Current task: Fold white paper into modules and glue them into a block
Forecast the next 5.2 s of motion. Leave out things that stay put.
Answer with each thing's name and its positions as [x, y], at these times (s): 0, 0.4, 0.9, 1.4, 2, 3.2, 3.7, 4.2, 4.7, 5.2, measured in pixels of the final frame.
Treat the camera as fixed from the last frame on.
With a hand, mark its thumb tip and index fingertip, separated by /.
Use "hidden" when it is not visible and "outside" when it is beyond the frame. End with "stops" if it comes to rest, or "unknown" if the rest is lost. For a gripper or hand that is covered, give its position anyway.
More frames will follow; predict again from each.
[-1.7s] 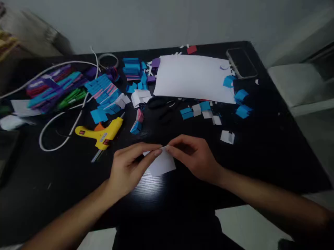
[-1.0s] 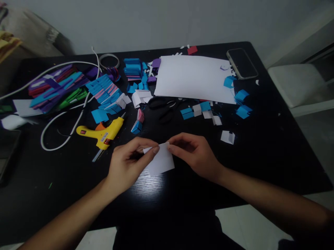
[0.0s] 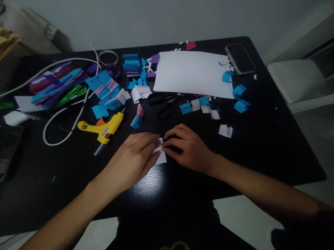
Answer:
white folded paper: [160, 153] [162, 152] [161, 152] [161, 151] [161, 152] [152, 154] [153, 154] [155, 146] [153, 137] [160, 145]
pink and blue paper block: [138, 117] [138, 117] [138, 117] [138, 117] [138, 117] [138, 117] [138, 117] [136, 116] [130, 115] [130, 115]
left hand: [159, 153]/[163, 143] [161, 159]/[163, 143] [161, 159]/[164, 144] [161, 159]/[164, 143] [160, 158]/[164, 143] [150, 147]/[150, 138] [136, 133]/[141, 132] [145, 141]/[147, 132] [145, 143]/[141, 132] [153, 151]/[151, 134]
right hand: [164, 147]/[162, 147] [163, 152]/[166, 152] [164, 152]/[166, 153] [166, 160]/[168, 163] [164, 148]/[163, 151] [158, 157]/[157, 137] [159, 171]/[150, 138] [163, 147]/[159, 126] [162, 145]/[159, 128] [166, 136]/[164, 132]

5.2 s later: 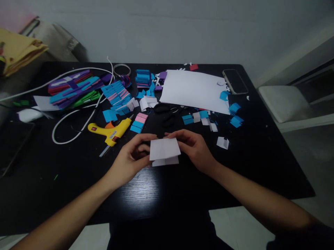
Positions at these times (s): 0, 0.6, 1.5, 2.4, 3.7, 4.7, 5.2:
white folded paper: [165, 151] [165, 144] [166, 140] [167, 137] [164, 155] [168, 144] [170, 144]
left hand: [159, 156]/[157, 140] [160, 138]/[153, 141] [159, 146]/[159, 138] [159, 145]/[158, 140] [145, 145]/[147, 144] [161, 147]/[157, 155] [163, 150]/[158, 157]
right hand: [171, 143]/[169, 139] [170, 150]/[170, 134] [169, 146]/[169, 137] [171, 145]/[172, 128] [167, 163]/[159, 145] [169, 154]/[166, 139] [168, 152]/[169, 144]

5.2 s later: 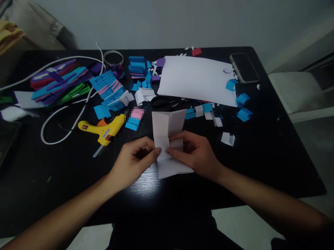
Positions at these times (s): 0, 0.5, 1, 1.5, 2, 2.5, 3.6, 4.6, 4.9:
white folded paper: [169, 143] [168, 145] [167, 149] [167, 153] [167, 158] [163, 157] [168, 153] [172, 156] [171, 154]
left hand: [161, 149]/[155, 157] [155, 144]/[155, 152] [153, 142]/[154, 154] [154, 141]/[155, 151] [163, 155]/[155, 131] [157, 146]/[152, 132] [158, 148]/[161, 135] [160, 151]/[162, 140] [160, 148]/[159, 136]
right hand: [167, 152]/[167, 142] [166, 160]/[163, 145] [167, 160]/[159, 146] [169, 157]/[158, 147] [170, 155]/[157, 147] [168, 154]/[182, 142] [166, 153]/[164, 142] [166, 157]/[162, 141] [166, 152]/[161, 136]

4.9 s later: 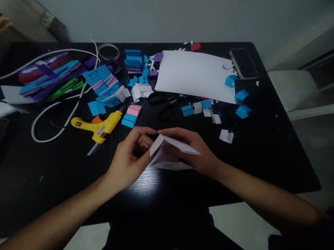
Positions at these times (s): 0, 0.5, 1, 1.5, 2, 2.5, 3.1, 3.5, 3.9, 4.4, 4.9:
white folded paper: [169, 151] [171, 152] [174, 152] [179, 150] [177, 154] [169, 149] [169, 149] [164, 144] [163, 142] [163, 143] [164, 133]
left hand: [157, 146]/[156, 133] [161, 149]/[156, 151] [165, 150]/[161, 153] [167, 154]/[168, 154] [170, 159]/[167, 150] [165, 143]/[159, 146] [168, 145]/[151, 148] [157, 138]/[144, 146] [154, 139]/[141, 147] [155, 136]/[143, 143] [154, 141]/[152, 131]
right hand: [163, 150]/[158, 133] [166, 145]/[161, 135] [167, 142]/[164, 132] [173, 136]/[169, 133] [168, 143]/[168, 135] [164, 147]/[162, 138] [165, 151]/[163, 137] [160, 153]/[163, 143] [161, 151]/[164, 139] [163, 146]/[173, 128] [165, 145]/[170, 134]

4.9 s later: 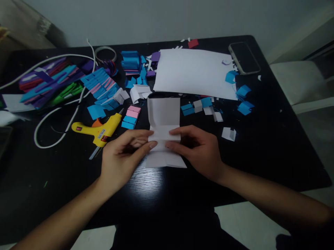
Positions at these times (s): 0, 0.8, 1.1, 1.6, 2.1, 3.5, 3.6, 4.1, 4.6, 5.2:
white folded paper: [164, 134] [164, 124] [166, 126] [158, 137] [160, 135] [170, 138] [170, 138] [166, 136] [153, 142] [153, 164]
left hand: [155, 143]/[152, 133] [154, 154]/[165, 153] [157, 151]/[149, 148] [154, 140]/[154, 150] [157, 141]/[152, 144] [161, 145]/[153, 152] [162, 146]/[153, 152] [157, 142]/[151, 149] [144, 144]/[141, 145] [159, 151]/[156, 146]
right hand: [166, 146]/[170, 135] [165, 149]/[166, 137] [165, 147]/[166, 139] [163, 152]/[158, 137] [163, 148]/[161, 137] [165, 143]/[163, 136] [165, 144]/[164, 138] [165, 145]/[162, 141] [178, 128]/[173, 128] [164, 156]/[163, 147]

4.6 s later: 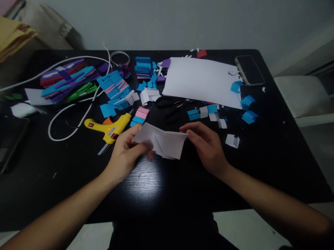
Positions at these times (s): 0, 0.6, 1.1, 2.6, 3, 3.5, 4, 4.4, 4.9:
white folded paper: [162, 142] [162, 163] [160, 170] [166, 167] [167, 163] [165, 166] [166, 163] stops
left hand: [153, 143]/[150, 144] [168, 150]/[165, 146] [163, 155]/[167, 153] [162, 155]/[164, 151] [158, 149]/[165, 145] [162, 155]/[167, 147] [162, 153]/[166, 148] [159, 151]/[167, 146] [166, 156]/[165, 152]
right hand: [186, 131]/[181, 131] [172, 156]/[171, 147] [173, 160]/[171, 153] [172, 166]/[171, 150] [171, 165]/[172, 147] [171, 165]/[171, 148] [171, 165]/[172, 148] [171, 166]/[172, 147] [170, 167]/[172, 151]

